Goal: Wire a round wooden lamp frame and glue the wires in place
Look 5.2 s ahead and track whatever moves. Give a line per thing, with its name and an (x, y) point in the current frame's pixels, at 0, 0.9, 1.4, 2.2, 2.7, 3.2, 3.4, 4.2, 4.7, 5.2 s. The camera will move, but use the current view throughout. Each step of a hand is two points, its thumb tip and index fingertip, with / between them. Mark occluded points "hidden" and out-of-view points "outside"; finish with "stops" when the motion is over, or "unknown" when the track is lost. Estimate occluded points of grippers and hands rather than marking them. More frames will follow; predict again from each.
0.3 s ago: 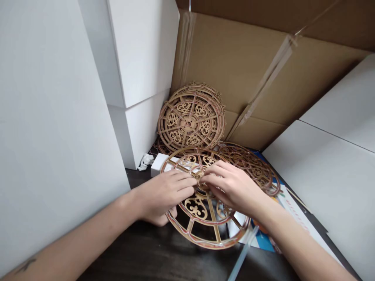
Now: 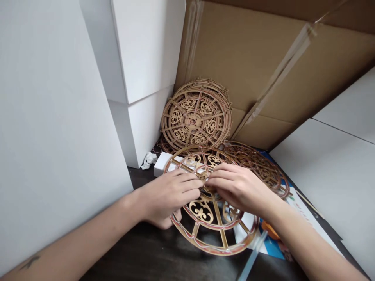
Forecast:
orange hot glue gun: (271, 229) (271, 229) (271, 229) (271, 229) (271, 229) (271, 229) (271, 229) (271, 229) (293, 236) (271, 217)
left hand: (172, 207)/(197, 200) (174, 209)/(197, 200) (173, 208)/(199, 201) (177, 209)/(200, 200) (176, 210)/(199, 200) (177, 209)/(201, 198) (177, 209)/(199, 198) (178, 210)/(199, 197) (179, 205)/(203, 194) (176, 206)/(200, 192)
right hand: (215, 184)/(205, 186) (216, 189)/(206, 190) (221, 185)/(208, 188) (221, 186)/(207, 187) (219, 185)/(206, 185) (220, 182)/(208, 181) (214, 181)/(208, 180) (216, 168)/(213, 164) (281, 238)/(285, 230) (269, 230)/(248, 234)

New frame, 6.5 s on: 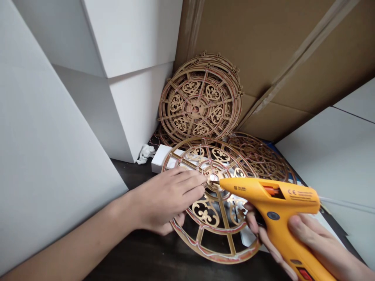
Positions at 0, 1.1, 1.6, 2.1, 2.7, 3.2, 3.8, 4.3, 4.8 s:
orange hot glue gun: (277, 207) (276, 205) (291, 205) (306, 231) (299, 239) stops
right hand: (282, 217)/(247, 221) (284, 214)/(242, 205) (302, 215)/(255, 207) (313, 249)/(307, 232) (211, 181)/(203, 176) (211, 172)/(209, 174) (221, 179)/(213, 183) (215, 182)/(208, 182) (218, 179)/(211, 184)

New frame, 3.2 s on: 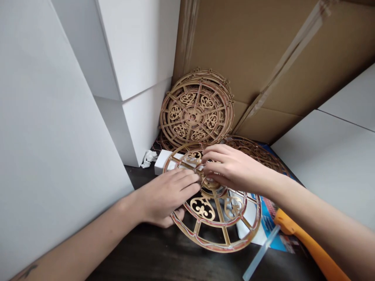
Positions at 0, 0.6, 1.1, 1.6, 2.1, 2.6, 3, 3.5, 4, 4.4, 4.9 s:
left hand: (180, 206)/(201, 191) (178, 206)/(201, 196) (178, 206)/(199, 196) (178, 207)/(200, 196) (177, 206)/(202, 195) (176, 207)/(203, 194) (178, 208)/(204, 198) (177, 209)/(203, 198) (179, 208)/(200, 199) (177, 209)/(205, 198) (177, 210)/(203, 198)
right hand: (206, 171)/(205, 173) (215, 177)/(209, 181) (210, 180)/(204, 181) (212, 177)/(207, 182) (210, 177)/(205, 179) (212, 177)/(210, 182) (212, 179)/(212, 181) (210, 177)/(215, 180) (211, 179)/(210, 185) (222, 187)/(206, 186) (229, 189)/(213, 185)

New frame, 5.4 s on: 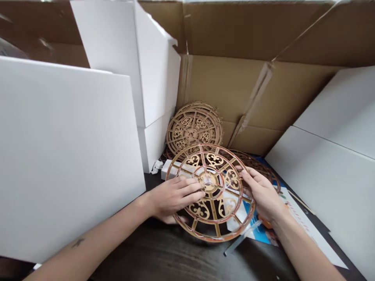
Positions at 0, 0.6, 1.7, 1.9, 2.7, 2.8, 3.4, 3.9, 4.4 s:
round wooden lattice lamp frame: (210, 185) (230, 190) (225, 199) (225, 205) (230, 231) (229, 232) (216, 186) (206, 176) (205, 172)
left hand: (186, 216)/(204, 195) (234, 272)/(228, 198) (199, 232)/(189, 197) (198, 236)/(186, 195) (204, 263)/(190, 209) (204, 263)/(190, 211) (191, 170)/(191, 174) (193, 213)/(199, 173) (185, 184)/(193, 176)
right hand: (238, 169)/(233, 168) (287, 173)/(268, 165) (282, 167)/(269, 160) (274, 208)/(269, 198) (242, 207)/(254, 220) (239, 203)/(251, 219) (241, 170)/(236, 169) (221, 155)/(221, 158) (212, 155)/(210, 157)

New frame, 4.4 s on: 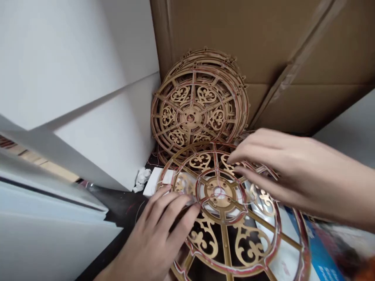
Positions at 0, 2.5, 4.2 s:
round wooden lattice lamp frame: (221, 198) (219, 210) (220, 210)
left hand: (185, 233)/(199, 208) (171, 238)/(198, 211) (171, 232)/(204, 214)

